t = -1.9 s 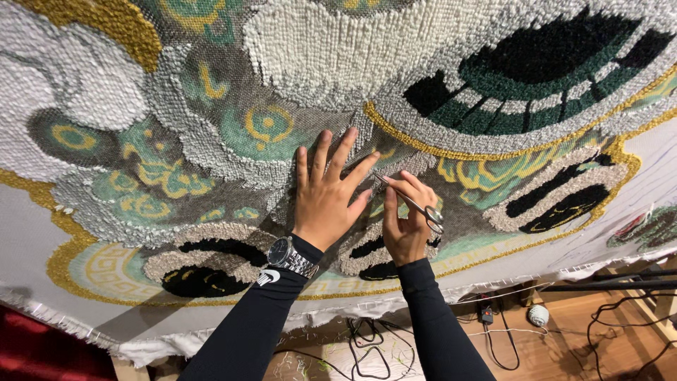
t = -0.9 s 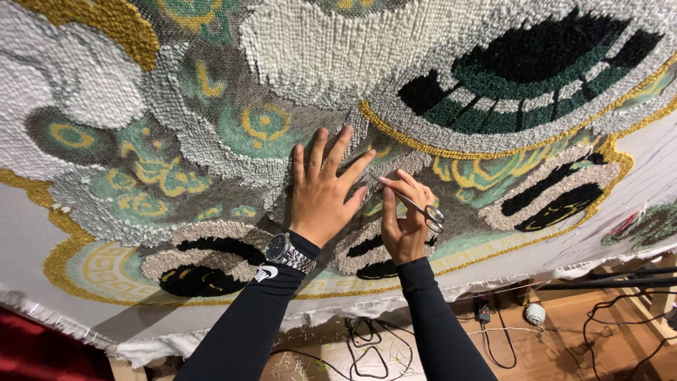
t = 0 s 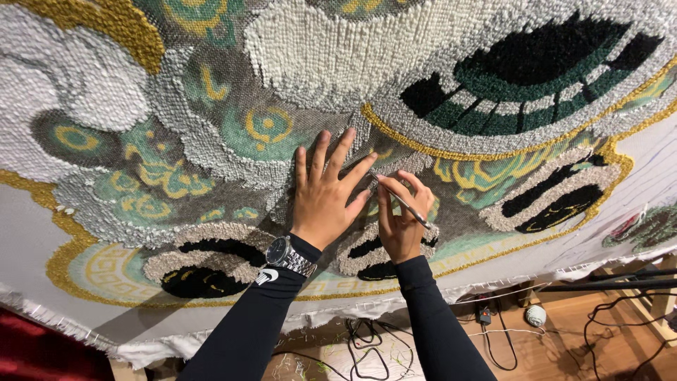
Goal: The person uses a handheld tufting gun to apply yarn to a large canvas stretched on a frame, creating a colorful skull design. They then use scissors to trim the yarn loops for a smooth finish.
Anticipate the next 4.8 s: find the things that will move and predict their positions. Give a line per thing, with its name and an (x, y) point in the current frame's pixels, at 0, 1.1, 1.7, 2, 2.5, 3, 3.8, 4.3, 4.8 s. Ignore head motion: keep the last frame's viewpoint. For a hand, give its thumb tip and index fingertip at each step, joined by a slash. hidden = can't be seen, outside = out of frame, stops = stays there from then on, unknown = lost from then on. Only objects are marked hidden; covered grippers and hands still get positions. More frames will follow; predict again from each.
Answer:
small metal scissors: (407, 206) (411, 200) (415, 200) (410, 198) (416, 196) (408, 195) (407, 195) (414, 200) (404, 202)

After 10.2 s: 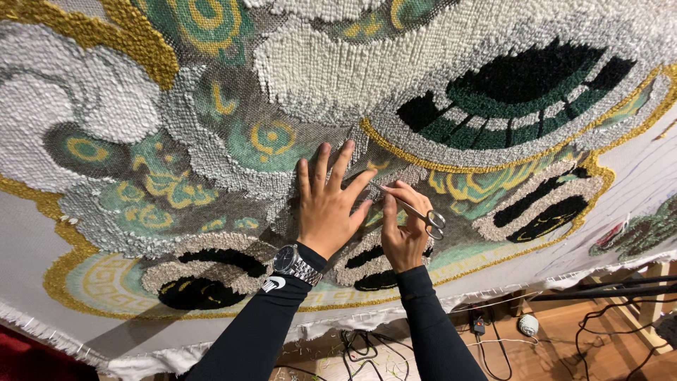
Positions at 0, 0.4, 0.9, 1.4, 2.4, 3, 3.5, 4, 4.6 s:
small metal scissors: (414, 212) (407, 209) (414, 214) (437, 218) (440, 242) (405, 230) (404, 229) (398, 225) (398, 221)
left hand: (370, 203)/(372, 173) (371, 203)/(371, 172) (369, 205)/(370, 175) (369, 220)/(373, 176) (357, 238)/(364, 203) (358, 199)/(355, 185) (361, 208)/(357, 184) (358, 212)/(357, 185) (359, 219)/(348, 172)
right hand: (389, 197)/(389, 191) (384, 196)/(385, 188) (389, 199)/(390, 191) (411, 203)/(410, 196) (411, 228)/(413, 221) (382, 219)/(382, 208) (377, 217)/(376, 208) stops

